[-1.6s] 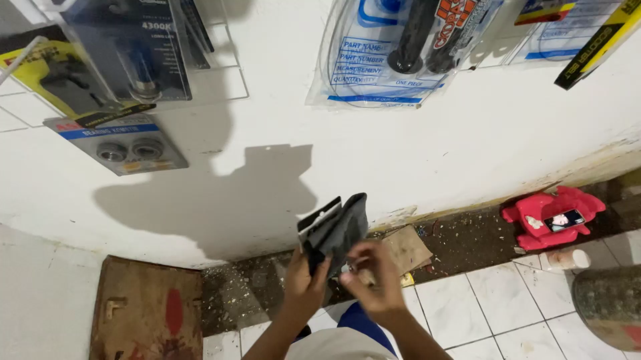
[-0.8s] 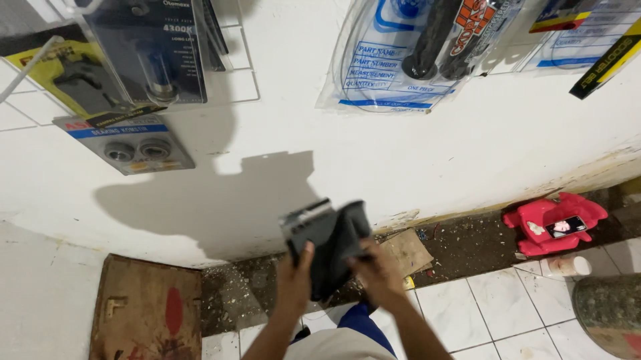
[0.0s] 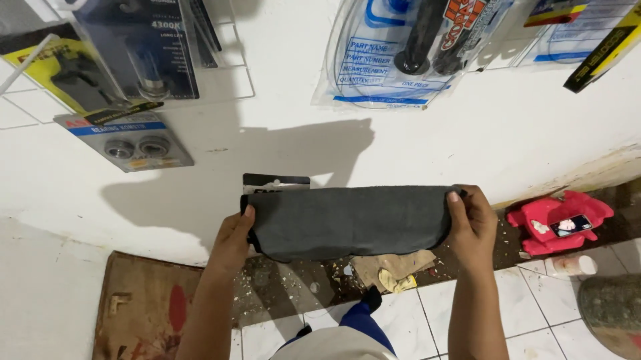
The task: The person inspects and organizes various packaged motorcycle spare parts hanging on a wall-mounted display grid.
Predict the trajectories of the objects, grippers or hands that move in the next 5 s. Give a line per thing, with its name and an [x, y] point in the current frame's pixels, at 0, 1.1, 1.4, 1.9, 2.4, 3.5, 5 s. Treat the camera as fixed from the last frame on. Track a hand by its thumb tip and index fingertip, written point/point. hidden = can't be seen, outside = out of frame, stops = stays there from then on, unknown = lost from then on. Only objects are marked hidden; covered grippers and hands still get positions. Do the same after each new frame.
gray microfiber cloth with black trim: [351, 222] [343, 243] [343, 241] [344, 261] [356, 258] [350, 271] [352, 256]
white and black EMCIBI part package: [274, 185] [329, 225] [327, 224] [326, 215] [334, 210] [324, 228] [309, 239]
left hand: [249, 211]/[267, 224] [332, 253]/[335, 241] [325, 249]/[335, 252] [307, 240]/[325, 231] [313, 246]/[333, 249] [307, 263]/[318, 264] [314, 278]/[324, 276]
right hand: [452, 196]/[448, 192] [329, 252]/[338, 240] [335, 255]/[337, 241] [372, 252]/[378, 228] [390, 232]/[384, 229] [392, 267]/[388, 273] [361, 256]/[361, 247]

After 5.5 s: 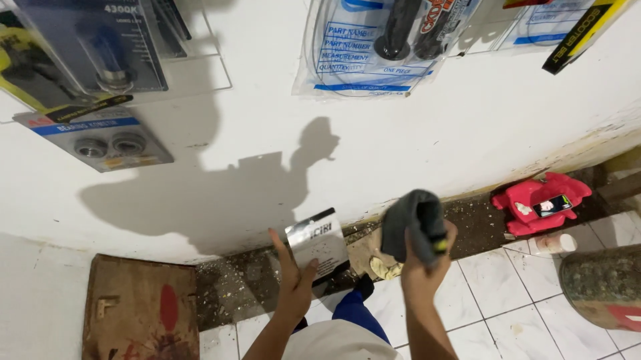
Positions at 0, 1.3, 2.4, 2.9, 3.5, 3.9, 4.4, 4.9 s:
gray microfiber cloth with black trim: [415, 226] [342, 259] [326, 255] [337, 259] [357, 256] [348, 266] [340, 272] [333, 270]
white and black EMCIBI part package: [317, 248] hidden [294, 233] [296, 234] [309, 238] [314, 238] [319, 237] [314, 235]
left hand: [314, 263]/[270, 231] [325, 285]/[336, 265] [320, 273]/[317, 255] [325, 277]/[322, 271] [330, 294]/[330, 277] [335, 289]/[331, 275] [332, 290]/[333, 272] [328, 279]/[332, 270]
right hand: [409, 231]/[423, 222] [323, 280]/[325, 265] [320, 318]/[318, 262] [371, 265]/[341, 252] [352, 266]/[355, 255] [350, 280]/[358, 262] [335, 279]/[340, 270] [334, 323]/[334, 267]

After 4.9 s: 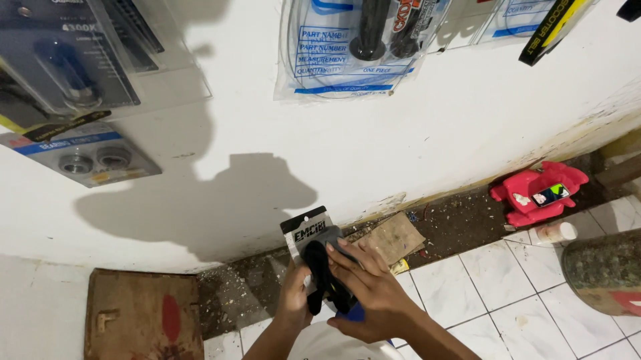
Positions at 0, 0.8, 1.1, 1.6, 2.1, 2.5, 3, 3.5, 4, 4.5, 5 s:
gray microfiber cloth with black trim: [327, 270] [322, 254] [328, 250] [338, 246] [348, 243] [365, 222] [323, 245] [331, 258] [342, 261] [333, 292] [353, 265]
white and black EMCIBI part package: [307, 235] [292, 236] [306, 253] [303, 248] [304, 248] [296, 239] [312, 222] [315, 230] [326, 237] [315, 245] [326, 244]
left hand: [324, 279]/[326, 269] [316, 261]/[295, 229] [321, 274]/[303, 236] [307, 269]/[303, 234] [298, 267]/[305, 247] [288, 253]/[292, 232] [298, 256]/[323, 248] [304, 260]/[327, 257] [323, 270]/[333, 254] [280, 246]/[312, 229] [337, 270]/[329, 251]
right hand: [330, 323]/[327, 267] [312, 316]/[323, 254] [341, 284]/[345, 263] [323, 273]/[341, 234] [343, 250]/[344, 246] [367, 228]/[366, 214] [335, 265]/[322, 236] [326, 280]/[333, 262] [345, 280]/[340, 264] [338, 317]/[322, 306] [354, 289]/[341, 280]

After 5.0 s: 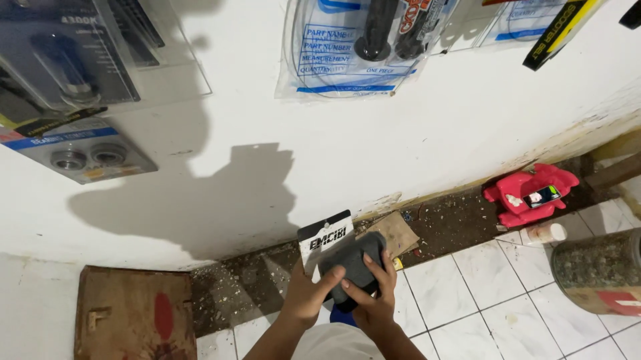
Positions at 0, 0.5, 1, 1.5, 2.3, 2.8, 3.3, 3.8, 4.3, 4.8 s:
gray microfiber cloth with black trim: [354, 268] [348, 271] [339, 280] [352, 281] [346, 280] [342, 257] [330, 241] [347, 242] [372, 233] [337, 254]
white and black EMCIBI part package: [327, 247] [316, 248] [304, 254] [312, 266] [312, 266] [301, 259] [304, 261] [317, 266] [314, 260] [322, 255]
left hand: [338, 273]/[329, 254] [329, 276]/[328, 264] [315, 290]/[310, 256] [336, 315]/[328, 268] [323, 302]/[312, 279] [323, 281]/[321, 269] [315, 259]/[303, 257] [305, 251]/[325, 259] [282, 247]/[308, 251] [309, 250]/[333, 242]
right hand: [354, 292]/[341, 284] [345, 285]/[376, 271] [394, 277]/[357, 229] [361, 289]/[364, 266] [362, 277]/[368, 274] [354, 271]/[361, 232] [359, 272]/[342, 257] [354, 260]/[358, 234] [374, 250]/[377, 225] [335, 272]/[344, 249]

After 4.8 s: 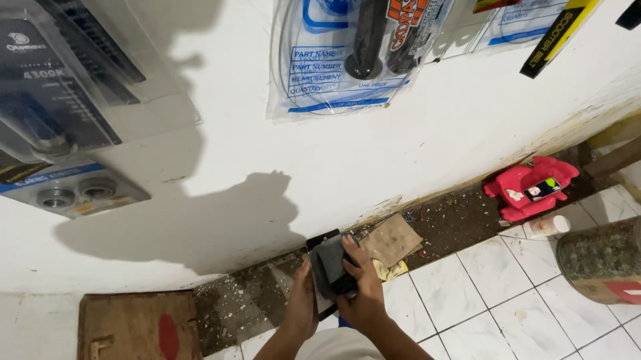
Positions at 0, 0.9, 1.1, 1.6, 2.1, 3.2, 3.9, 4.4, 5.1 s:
gray microfiber cloth with black trim: [335, 267] [326, 281] [340, 269] [342, 267] [349, 262] [345, 271] [336, 280] [341, 278] [353, 265]
white and black EMCIBI part package: [319, 268] [319, 246] [320, 285] [322, 288] [328, 290] hidden [330, 244] [337, 242] [332, 301]
left hand: [306, 263]/[330, 253] [297, 260]/[329, 276] [308, 270]/[332, 252] [311, 268]/[332, 250] [318, 271]/[346, 255] [323, 266]/[342, 258] [302, 257]/[333, 251] [315, 271]/[344, 267] [322, 272]/[350, 253]
right hand: [333, 285]/[341, 263] [317, 302]/[328, 279] [338, 281]/[347, 260] [337, 273]/[350, 253] [334, 270]/[356, 250] [324, 280]/[349, 263] [324, 293]/[337, 275] [323, 288]/[342, 278] [337, 269]/[351, 259]

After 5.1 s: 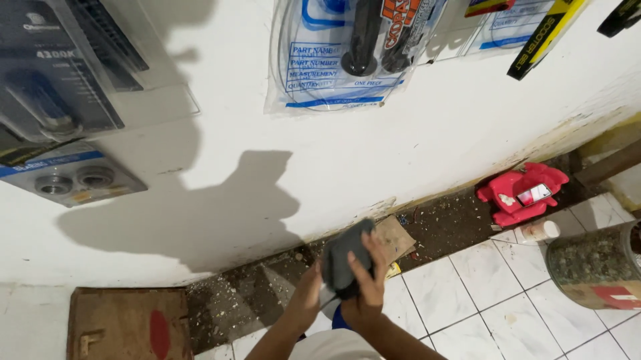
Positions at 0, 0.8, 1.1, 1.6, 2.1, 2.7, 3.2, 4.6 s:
gray microfiber cloth with black trim: [348, 260] [332, 273] [326, 284] [324, 287] [323, 280] [323, 285] [325, 269] [325, 292]
white and black EMCIBI part package: [327, 296] [326, 236] [317, 237] [313, 241] [314, 238] [305, 241] [315, 234] [305, 245]
left hand: [317, 267]/[344, 249] [303, 257]/[338, 248] [296, 250]/[335, 241] [292, 249]/[331, 244] [286, 248]/[332, 237] [275, 257]/[314, 237] [308, 269]/[315, 241] [270, 249]/[306, 232]
right hand: [332, 264]/[345, 254] [320, 282]/[333, 268] [316, 296]/[321, 283] [320, 299]/[320, 286] [314, 295]/[321, 281] [321, 298]/[317, 284] [320, 281]/[319, 269] [333, 314]/[313, 296]

